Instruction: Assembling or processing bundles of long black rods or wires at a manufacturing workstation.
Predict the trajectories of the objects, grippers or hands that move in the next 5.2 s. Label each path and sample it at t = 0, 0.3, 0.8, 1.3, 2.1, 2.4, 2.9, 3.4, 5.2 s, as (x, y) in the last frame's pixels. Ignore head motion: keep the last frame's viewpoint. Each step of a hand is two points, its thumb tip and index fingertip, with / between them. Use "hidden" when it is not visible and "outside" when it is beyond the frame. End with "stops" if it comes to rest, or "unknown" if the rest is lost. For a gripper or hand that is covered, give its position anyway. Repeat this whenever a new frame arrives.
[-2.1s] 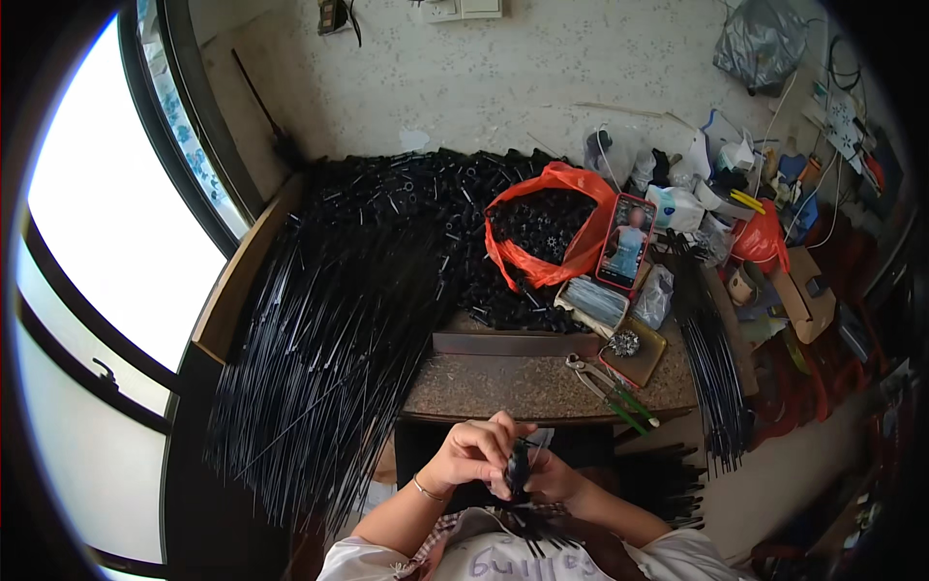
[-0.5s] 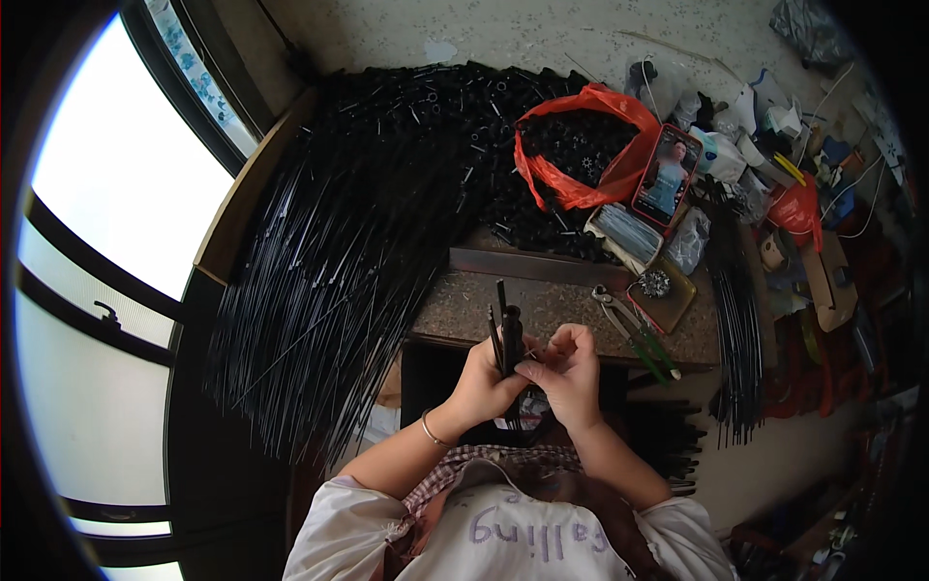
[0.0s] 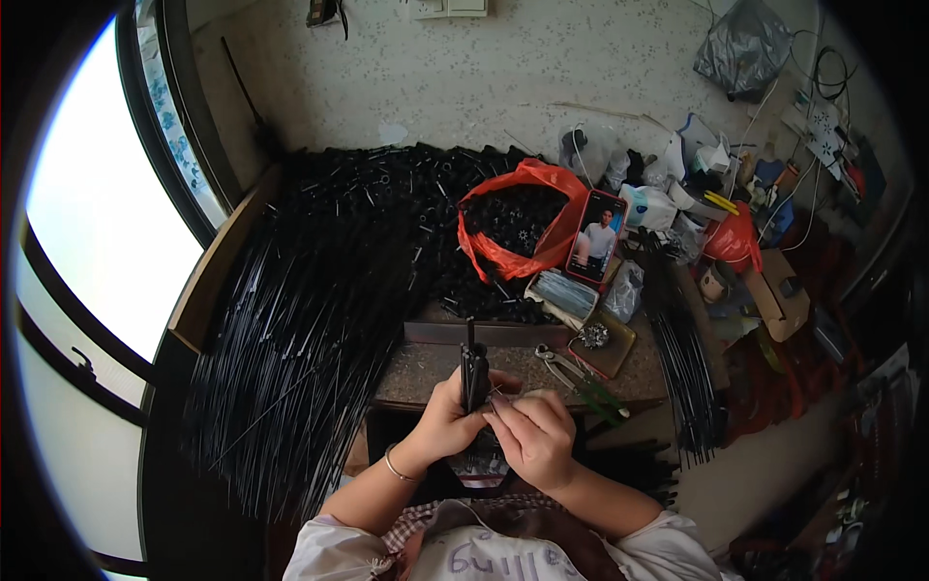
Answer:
bundle of black umbrella ribs with plastic hub: (473, 381) (417, 416) (371, 408) (389, 426) (371, 403) (380, 401) (387, 391) (365, 404) (334, 401)
green-handled pincers: (579, 382) (579, 382) (518, 440) (506, 484) (502, 467) (517, 434) (487, 456) (484, 449) (484, 469)
left hand: (505, 420)/(505, 403) (474, 447)/(463, 430) (450, 494)/(397, 367) (450, 525)/(418, 387) (412, 501)/(421, 396) (425, 485)/(425, 389) (439, 451)/(428, 398) (431, 442)/(412, 400) (386, 437)/(383, 426)
right hand: (504, 433)/(508, 419) (583, 450)/(587, 410) (542, 516)/(551, 506) (529, 549)/(516, 552) (498, 535)/(492, 529) (511, 464)/(510, 436) (474, 509)/(458, 490) (462, 499)/(461, 487) (486, 514)/(482, 500)

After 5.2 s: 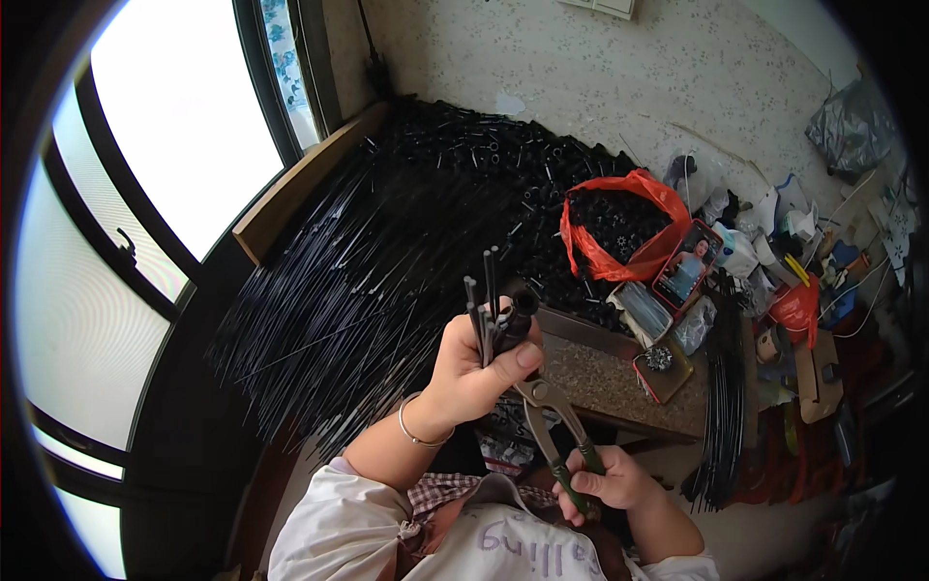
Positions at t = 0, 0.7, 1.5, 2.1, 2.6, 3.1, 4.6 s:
bundle of black umbrella ribs with plastic hub: (499, 325) (518, 333) (575, 322) (633, 308) (640, 332) (621, 364) (622, 441)
green-handled pincers: (557, 440) (567, 408) (587, 407) (686, 314) (677, 326) (674, 342) (726, 370)
left hand: (555, 376)/(548, 364) (574, 424)/(559, 343) (624, 372)/(604, 351) (669, 352)/(657, 323) (676, 379)/(664, 355) (658, 407)/(645, 386) (646, 469)/(665, 383)
right hand: (584, 482)/(582, 468) (583, 457)/(592, 426) (584, 457)/(575, 453) (703, 342)/(706, 332) (705, 352)/(704, 344) (698, 366)/(700, 358) (670, 394)/(681, 383)

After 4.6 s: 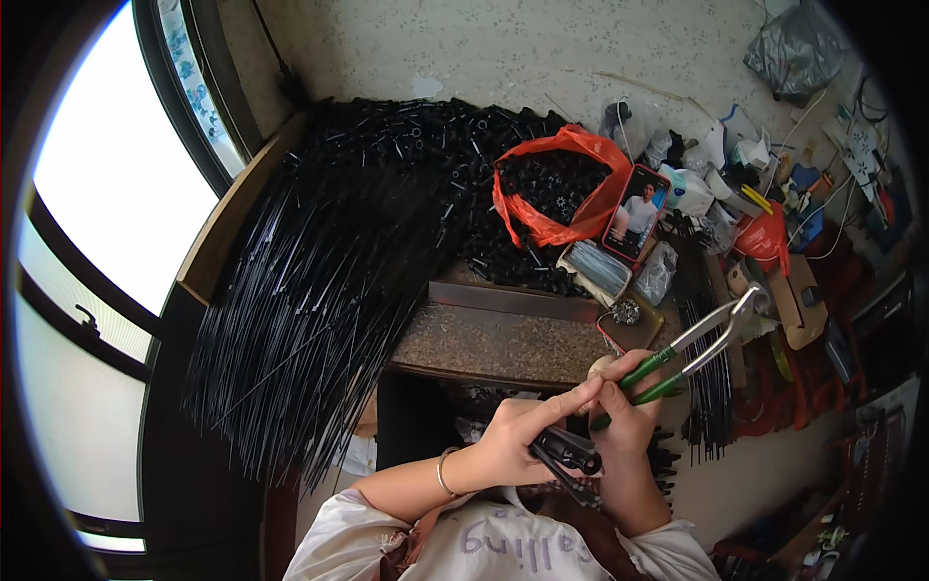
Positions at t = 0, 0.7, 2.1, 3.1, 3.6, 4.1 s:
bundle of black umbrella ribs with plastic hub: (562, 455) (525, 382) (399, 367) (406, 394) (440, 408) (438, 416)
green-handled pincers: (682, 354) (654, 354) (527, 430) (537, 420) (589, 360) (597, 344)
left hand: (600, 478)/(603, 383) (580, 421)/(553, 337) (474, 432)/(464, 367) (488, 435)/(460, 405) (503, 454)/(495, 424) (243, 364)/(274, 383)
right hand: (613, 394)/(627, 376) (556, 408)/(572, 392) (521, 493)/(500, 459) (516, 494)/(511, 449) (600, 414)/(625, 392) (681, 440)/(672, 373)

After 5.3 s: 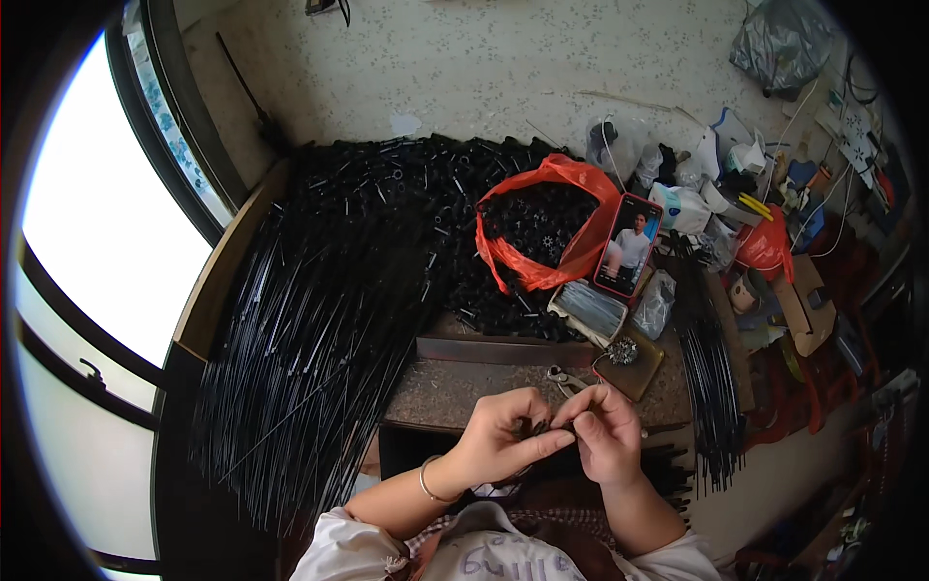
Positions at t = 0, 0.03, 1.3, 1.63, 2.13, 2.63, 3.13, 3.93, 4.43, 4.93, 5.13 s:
bundle of black umbrella ribs with plastic hub: (525, 443) (532, 442) (487, 541) (491, 542) (538, 477) (538, 506) (556, 515) (539, 529) (475, 529) (377, 524) (374, 528)
green-handled pincers: (578, 391) (578, 391) (578, 391) (578, 391) (578, 391) (578, 391) (578, 391) (578, 391) (575, 422) (532, 459) (529, 463)
left hand: (572, 450)/(550, 431) (575, 424)/(564, 396) (496, 533)/(507, 518) (494, 538)/(508, 530) (543, 497)/(533, 490) (556, 511)/(543, 493) (562, 542)/(582, 508) (557, 550)/(555, 525) (519, 554)/(516, 540) (367, 506)/(429, 478) (366, 514)/(417, 484)
right hand: (592, 423)/(587, 417) (608, 403)/(602, 398) (530, 542)/(532, 517) (530, 536)/(537, 516) (568, 494)/(568, 465) (568, 503)/(570, 478) (567, 536)/(582, 482) (570, 551)/(587, 544) (593, 504)/(598, 476) (552, 580)/(559, 576) (553, 579)/(555, 576)

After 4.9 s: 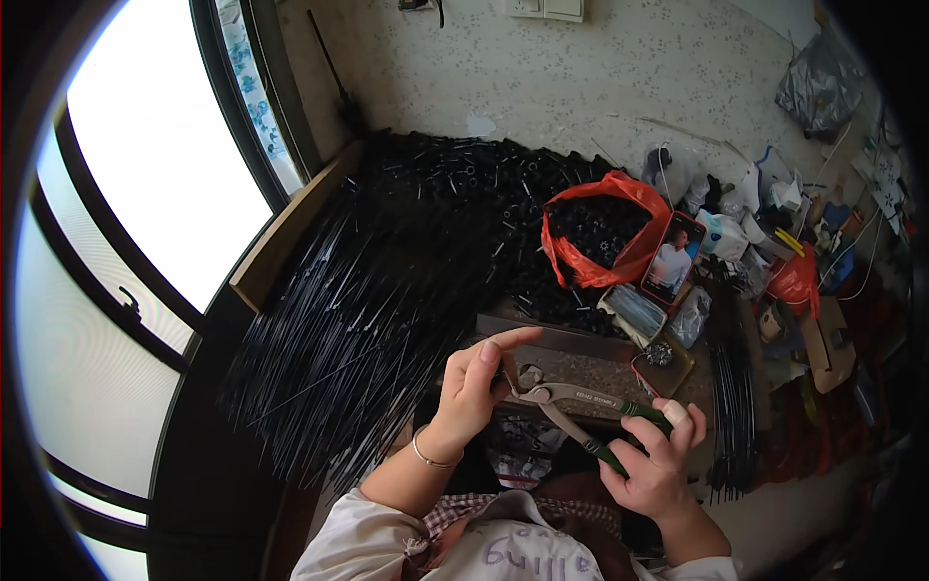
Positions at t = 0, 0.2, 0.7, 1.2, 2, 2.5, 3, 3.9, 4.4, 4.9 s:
bundle of black umbrella ribs with plastic hub: (493, 382) (492, 384) (511, 364) (522, 359) (480, 391) (497, 377) (544, 351) (611, 325) (590, 375) (578, 403)
green-handled pincers: (578, 414) (572, 417) (557, 431) (577, 412) (550, 452) (560, 437) (566, 421) (677, 307) (676, 313) (679, 371)
left hand: (498, 352)/(543, 343) (496, 360)/(536, 343) (548, 377)/(560, 354) (588, 402)/(567, 364) (533, 464)/(526, 397) (561, 423)/(541, 386) (599, 373)/(585, 357) (654, 358)/(639, 330) (637, 414)/(632, 380) (634, 436)/(613, 363)
right hand: (621, 472)/(631, 463) (624, 470)/(628, 460) (585, 480)/(592, 439) (595, 473)/(596, 443) (557, 516)/(550, 505) (562, 489)/(549, 465) (574, 459)/(568, 459) (693, 330)/(700, 320) (691, 351)/(698, 341) (618, 420)/(630, 404)

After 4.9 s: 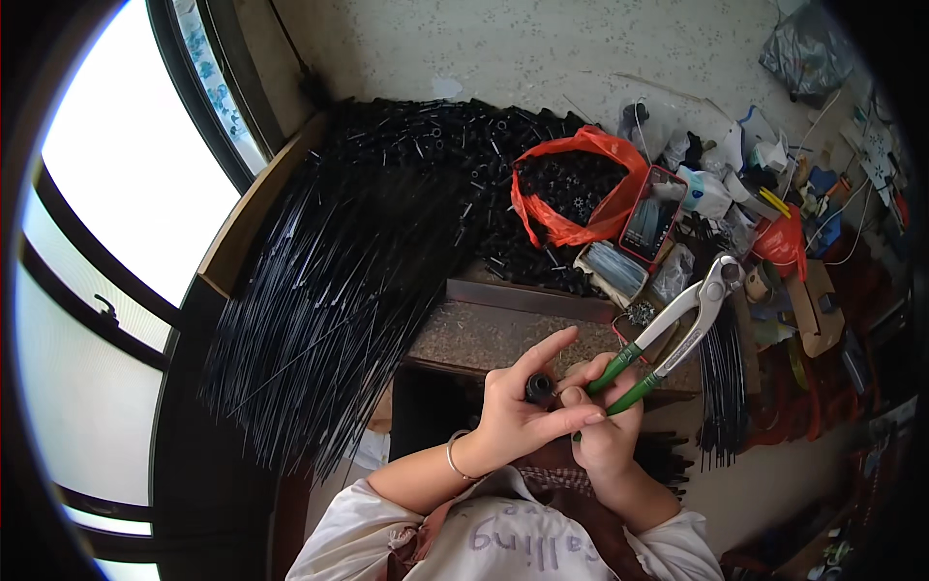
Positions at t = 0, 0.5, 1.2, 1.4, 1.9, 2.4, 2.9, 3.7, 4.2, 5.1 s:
bundle of black umbrella ribs with plastic hub: (539, 389) (538, 384) (444, 344) (444, 358) (424, 353) (412, 373) (421, 366) (481, 324) (497, 371) (719, 347)
green-handled pincers: (660, 343) (666, 380) (522, 404) (525, 420) (517, 403) (514, 417) (509, 416) (539, 388) (606, 345) (535, 375)
left hand: (608, 427)/(579, 340) (598, 417)/(556, 332) (516, 388)/(506, 331) (512, 387)/(504, 348) (500, 378)/(481, 352) (484, 410)/(473, 383) (492, 388)/(478, 368) (541, 336)/(528, 336) (551, 381)/(557, 355) (370, 362)/(347, 333)
right hand: (586, 409)/(602, 388) (567, 404)/(592, 390) (543, 469)/(527, 443) (552, 475)/(528, 437) (538, 456)/(526, 415) (523, 470)/(518, 430) (528, 459)/(521, 419) (569, 440)/(566, 387) (623, 393)/(643, 371) (744, 386)/(759, 374)

